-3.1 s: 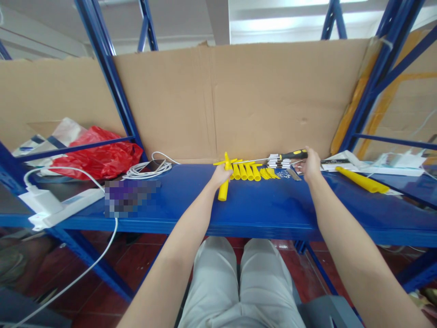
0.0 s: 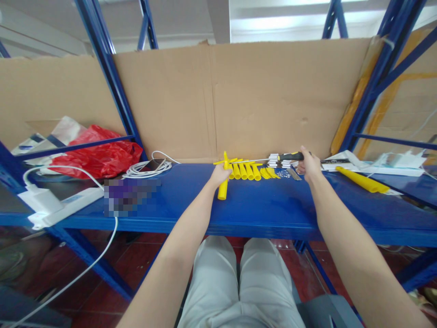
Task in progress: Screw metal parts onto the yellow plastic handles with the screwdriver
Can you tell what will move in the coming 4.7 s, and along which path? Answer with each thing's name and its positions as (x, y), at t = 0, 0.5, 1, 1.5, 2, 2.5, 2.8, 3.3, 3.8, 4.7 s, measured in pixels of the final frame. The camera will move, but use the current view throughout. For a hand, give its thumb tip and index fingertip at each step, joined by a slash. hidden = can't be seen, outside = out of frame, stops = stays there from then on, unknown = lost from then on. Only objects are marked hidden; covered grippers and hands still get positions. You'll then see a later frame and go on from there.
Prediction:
yellow plastic T-shaped handle: (225, 179) (225, 179) (225, 180) (226, 179) (226, 180) (226, 180) (227, 180) (227, 180) (228, 180) (237, 182)
black and yellow screwdriver: (281, 158) (281, 158) (281, 157) (283, 157) (283, 157) (282, 158) (282, 158) (285, 160) (274, 166) (246, 181)
left hand: (230, 174)/(231, 170) (230, 174)/(231, 170) (230, 174)/(231, 170) (231, 175)/(233, 170) (231, 174)/(233, 170) (231, 174)/(234, 170) (232, 174)/(235, 170) (232, 173)/(235, 169) (234, 173)/(236, 168) (244, 175)/(248, 168)

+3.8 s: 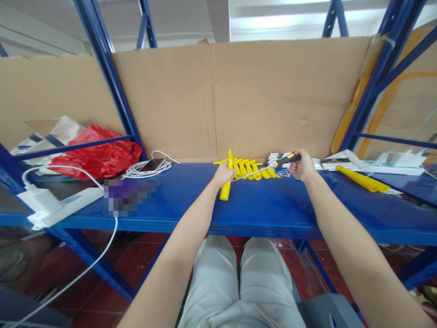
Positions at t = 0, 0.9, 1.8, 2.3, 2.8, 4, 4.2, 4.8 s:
yellow plastic T-shaped handle: (228, 179) (237, 181) (244, 185) (240, 182) (241, 182) (276, 172) (275, 174) (247, 177)
black and yellow screwdriver: (274, 165) (247, 180) stops
left hand: (234, 172)/(236, 168) (244, 174)/(248, 167) (253, 179)/(257, 173) (247, 174)/(249, 168) (247, 175)/(250, 168) (287, 166)/(287, 164) (285, 167)/(286, 164) (254, 169)/(254, 163)

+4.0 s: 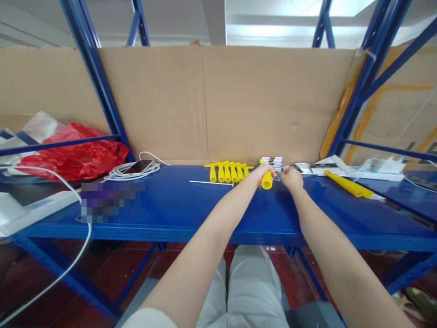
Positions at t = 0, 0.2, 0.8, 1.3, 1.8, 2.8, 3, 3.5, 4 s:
yellow plastic T-shaped handle: (267, 177) (266, 179) (238, 181) (224, 185) stops
black and yellow screwdriver: (230, 185) (230, 185) (230, 185) (230, 185) (235, 185) (269, 169) (277, 168) (279, 164) (279, 164)
left hand: (278, 171)/(278, 168) (275, 171)/(277, 168) (245, 173)/(245, 167) (230, 177)/(227, 165) stops
right hand: (282, 174)/(280, 173) (283, 174)/(280, 173) (277, 181)/(270, 181) (258, 178)/(260, 181) (253, 187)/(260, 183) (293, 152)/(297, 161) (302, 154)/(305, 162) (307, 154)/(306, 161) (306, 155)/(304, 161)

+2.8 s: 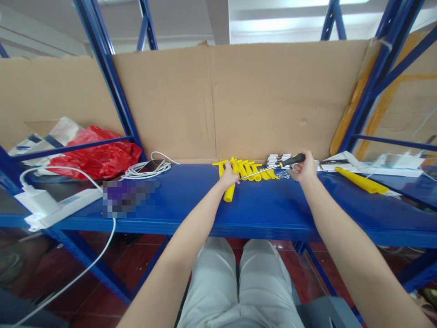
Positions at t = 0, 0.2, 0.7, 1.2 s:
black and yellow screwdriver: (280, 165) (288, 164) (289, 160) (290, 160)
right hand: (302, 148)/(306, 158) (311, 151)/(315, 158) (316, 151)/(316, 157) (316, 152)/(313, 157)

